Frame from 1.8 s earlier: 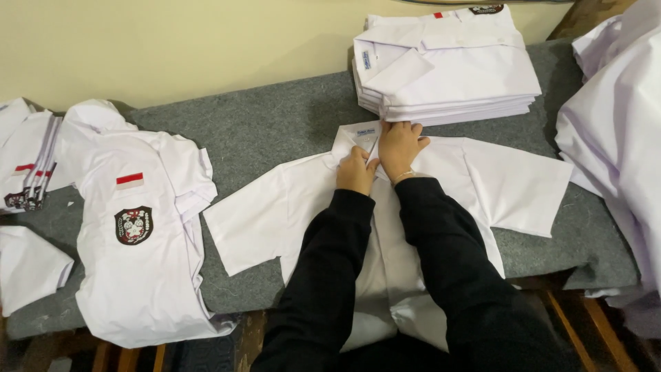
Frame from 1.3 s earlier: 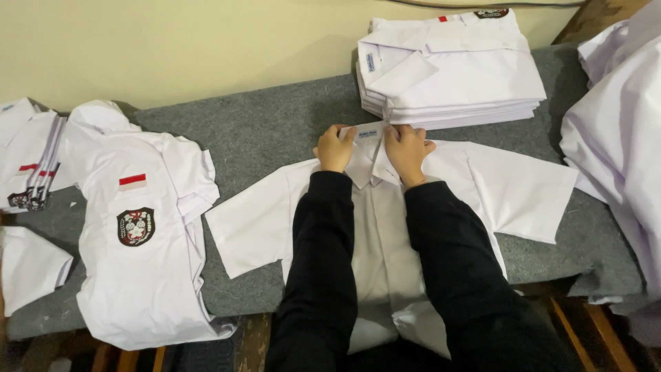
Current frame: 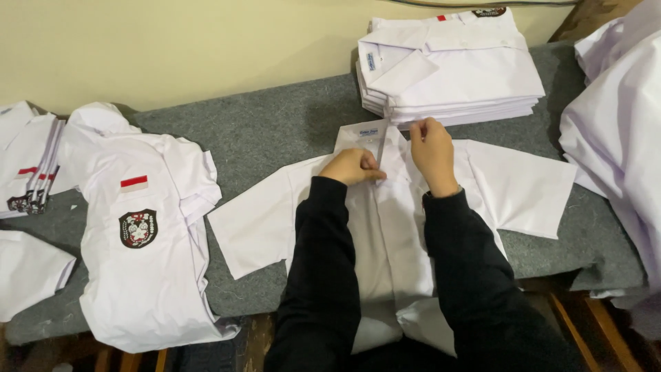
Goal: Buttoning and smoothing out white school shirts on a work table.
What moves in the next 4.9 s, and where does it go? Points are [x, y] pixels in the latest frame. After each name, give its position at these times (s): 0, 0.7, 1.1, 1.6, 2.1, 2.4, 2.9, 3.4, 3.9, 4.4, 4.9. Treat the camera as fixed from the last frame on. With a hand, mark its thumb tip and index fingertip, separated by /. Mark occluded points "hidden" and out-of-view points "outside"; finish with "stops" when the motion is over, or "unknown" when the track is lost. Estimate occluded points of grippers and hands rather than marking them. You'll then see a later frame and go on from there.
right hand: [414, 126]/[416, 132] [387, 168]/[385, 173] [380, 169]/[384, 184] [385, 172]/[387, 186] [389, 181]/[395, 190] [387, 174]/[388, 190] [390, 173]/[386, 183] [389, 171]/[386, 180] [385, 175]/[387, 180] stops

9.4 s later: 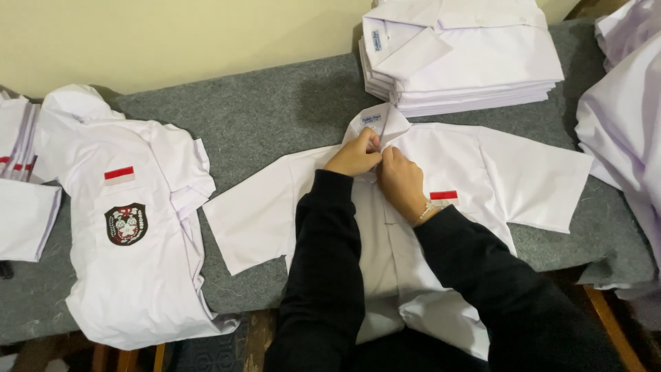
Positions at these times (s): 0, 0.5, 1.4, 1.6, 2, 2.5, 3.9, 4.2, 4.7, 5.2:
left hand: [379, 158]/[376, 145] [396, 168]/[379, 146] [385, 166]/[373, 144] stops
right hand: [385, 163]/[387, 163] [399, 164]/[384, 160] [389, 164]/[389, 158] stops

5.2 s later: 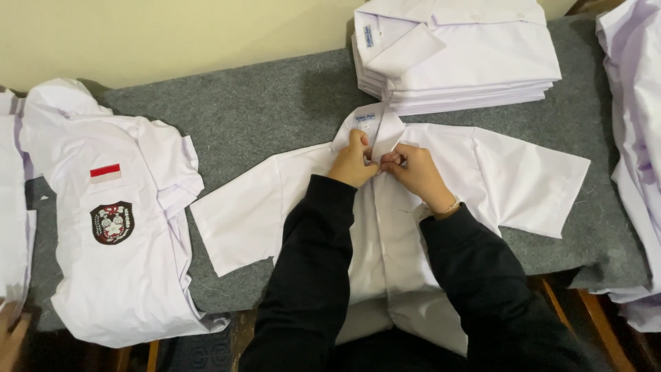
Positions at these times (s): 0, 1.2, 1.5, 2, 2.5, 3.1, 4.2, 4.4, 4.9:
left hand: [374, 167]/[364, 146] [373, 167]/[366, 145] [372, 166]/[367, 145] [370, 164]/[365, 144] [366, 162]/[365, 143] [371, 153]/[370, 151] [383, 151]/[375, 153] [384, 158]/[377, 157] [354, 142]/[357, 137]
right hand: [381, 167]/[385, 159] [384, 169]/[387, 163] [385, 168]/[387, 161] [376, 171]/[379, 164] [380, 171]/[384, 167] [407, 142]/[408, 138] [400, 132]/[403, 122] [399, 135]/[402, 125] [383, 140]/[384, 132]

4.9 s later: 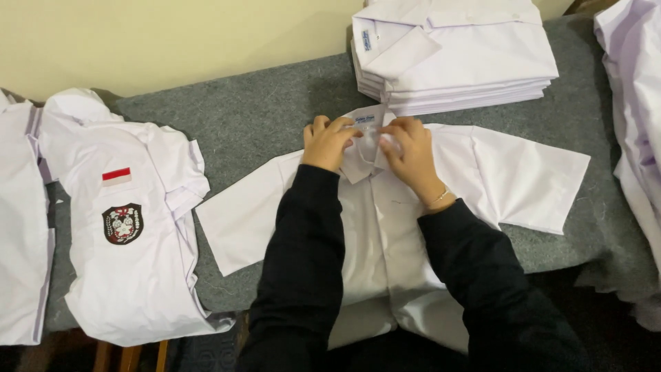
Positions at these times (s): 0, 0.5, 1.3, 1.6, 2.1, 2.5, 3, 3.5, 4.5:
left hand: [353, 142]/[356, 137] [347, 131]/[339, 131] [343, 144]/[339, 119] [319, 154]/[308, 150] [313, 161]/[300, 156] [294, 167]/[272, 165] [226, 196]/[212, 205] [282, 165]/[282, 163] [323, 174]/[319, 145]
right hand: [380, 139]/[381, 131] [365, 151]/[379, 157] [358, 161]/[371, 146] [383, 137]/[386, 125] [360, 125]/[363, 121] [336, 119]/[343, 128] [332, 121]/[342, 127] [332, 118]/[341, 126] [337, 117]/[344, 126]

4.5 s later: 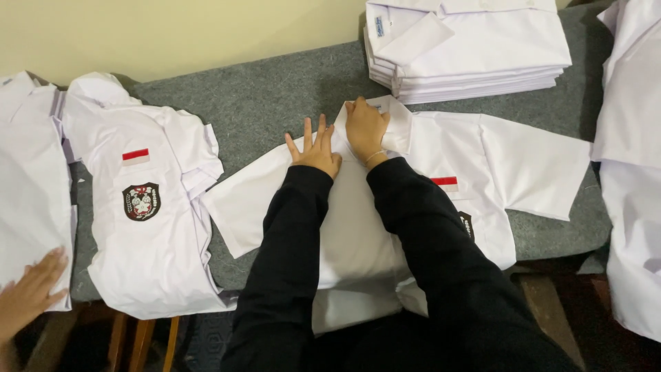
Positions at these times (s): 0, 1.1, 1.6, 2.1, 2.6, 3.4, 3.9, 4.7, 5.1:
white short-sleeved school shirt: [388, 212] [388, 213] [392, 213] [389, 211] [387, 211] [389, 221] [390, 219] [400, 174] [393, 179]
left hand: [333, 156]/[330, 128] [401, 108]/[390, 110] [401, 108]/[392, 110] [401, 108]/[391, 108] [400, 108]/[389, 109] [280, 155]/[272, 154] [289, 141]/[285, 138] [262, 46]/[252, 52] [352, 129]/[352, 124]
right hand: [348, 101]/[355, 110] [514, 125]/[526, 125] [428, 107]/[428, 109] [422, 108]/[429, 110] [423, 106]/[437, 107] [522, 134]/[526, 125] [472, 133]/[479, 118] outside/[543, 3] [453, 81]/[463, 67]

